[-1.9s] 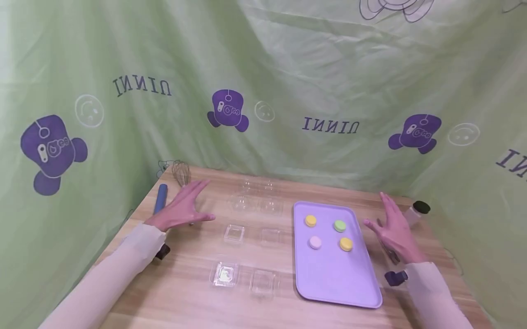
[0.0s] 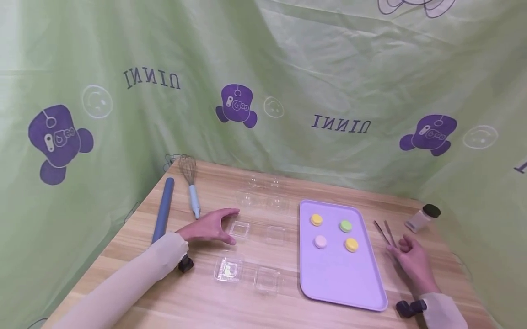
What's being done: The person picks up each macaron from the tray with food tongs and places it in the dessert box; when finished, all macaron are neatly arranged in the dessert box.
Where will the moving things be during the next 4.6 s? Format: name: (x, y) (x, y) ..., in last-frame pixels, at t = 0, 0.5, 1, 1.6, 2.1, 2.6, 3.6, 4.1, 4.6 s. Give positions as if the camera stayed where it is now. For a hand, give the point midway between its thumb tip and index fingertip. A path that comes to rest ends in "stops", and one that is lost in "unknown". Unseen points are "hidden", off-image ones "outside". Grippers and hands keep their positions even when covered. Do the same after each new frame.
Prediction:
metal food tongs: (390, 241) (390, 242) (388, 240) (386, 232) (401, 225) (396, 218) (347, 216) (340, 221) (335, 223)
right hand: (400, 240) (396, 245) (394, 247) (397, 238) (407, 231) (402, 223) (354, 220) (346, 225) (343, 228)

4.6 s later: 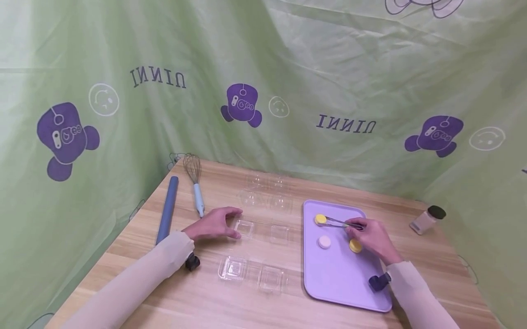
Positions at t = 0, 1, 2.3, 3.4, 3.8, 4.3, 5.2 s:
metal food tongs: (342, 223) (343, 221) (352, 194) (305, 195) (283, 204) (269, 217) (263, 224)
yellow macaron: (320, 219) (321, 216) (329, 180) (280, 187) (259, 199) (247, 217) (244, 224)
right hand: (347, 228) (349, 224) (358, 196) (310, 198) (287, 207) (273, 219) (268, 225)

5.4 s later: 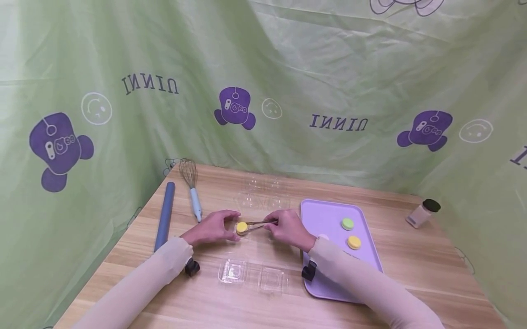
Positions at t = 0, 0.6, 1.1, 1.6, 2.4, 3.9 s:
metal food tongs: (260, 225) (259, 227) (259, 225) (260, 224) (265, 220) (297, 197)
left hand: (239, 227) (240, 228) (239, 227) (239, 227) (239, 227) (248, 220)
right hand: (264, 227) (264, 229) (266, 227) (268, 226) (272, 222) (303, 201)

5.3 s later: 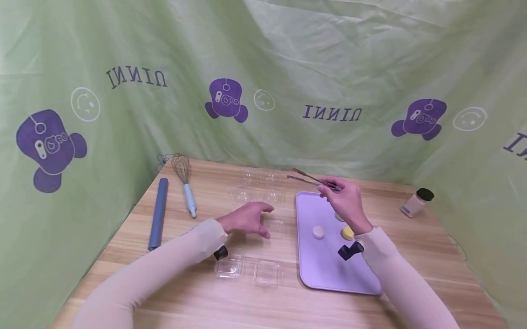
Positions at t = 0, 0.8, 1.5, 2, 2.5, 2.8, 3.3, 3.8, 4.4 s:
metal food tongs: (315, 181) (332, 180) (362, 196) (365, 216) (366, 220) (362, 219) (360, 218) (363, 204) (329, 197)
green macaron: (339, 217) (339, 217) (339, 217) (339, 217) (343, 213) (341, 212) (340, 211) (342, 194) (304, 192)
right hand: (320, 184) (337, 183) (369, 199) (374, 220) (371, 224) (368, 223) (369, 221) (370, 208) (335, 200)

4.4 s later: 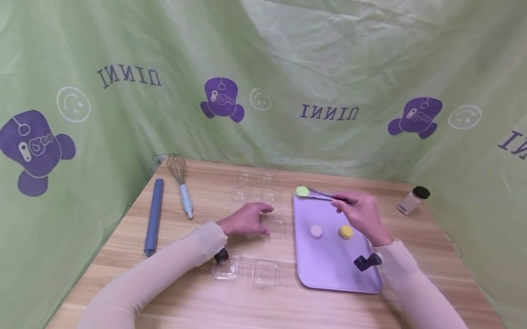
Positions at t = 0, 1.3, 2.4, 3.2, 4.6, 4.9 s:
metal food tongs: (327, 196) (290, 222) (291, 220) (294, 220) (330, 210) (344, 215)
green macaron: (302, 192) (272, 223) stops
right hand: (333, 200) (297, 222) (297, 223) (298, 222) (336, 214) (350, 218)

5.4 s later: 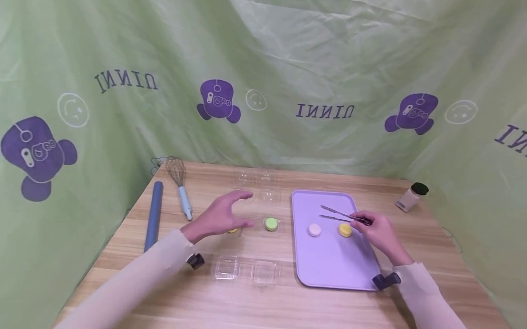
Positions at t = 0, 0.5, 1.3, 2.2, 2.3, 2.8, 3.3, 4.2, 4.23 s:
metal food tongs: (346, 217) (345, 218) (346, 219) (345, 219) (345, 220) (340, 229) (337, 230) stops
left hand: (253, 212) (224, 250) (224, 264) stops
right hand: (352, 221) (352, 222) (353, 223) (351, 224) (352, 224) (347, 233) (344, 234) stops

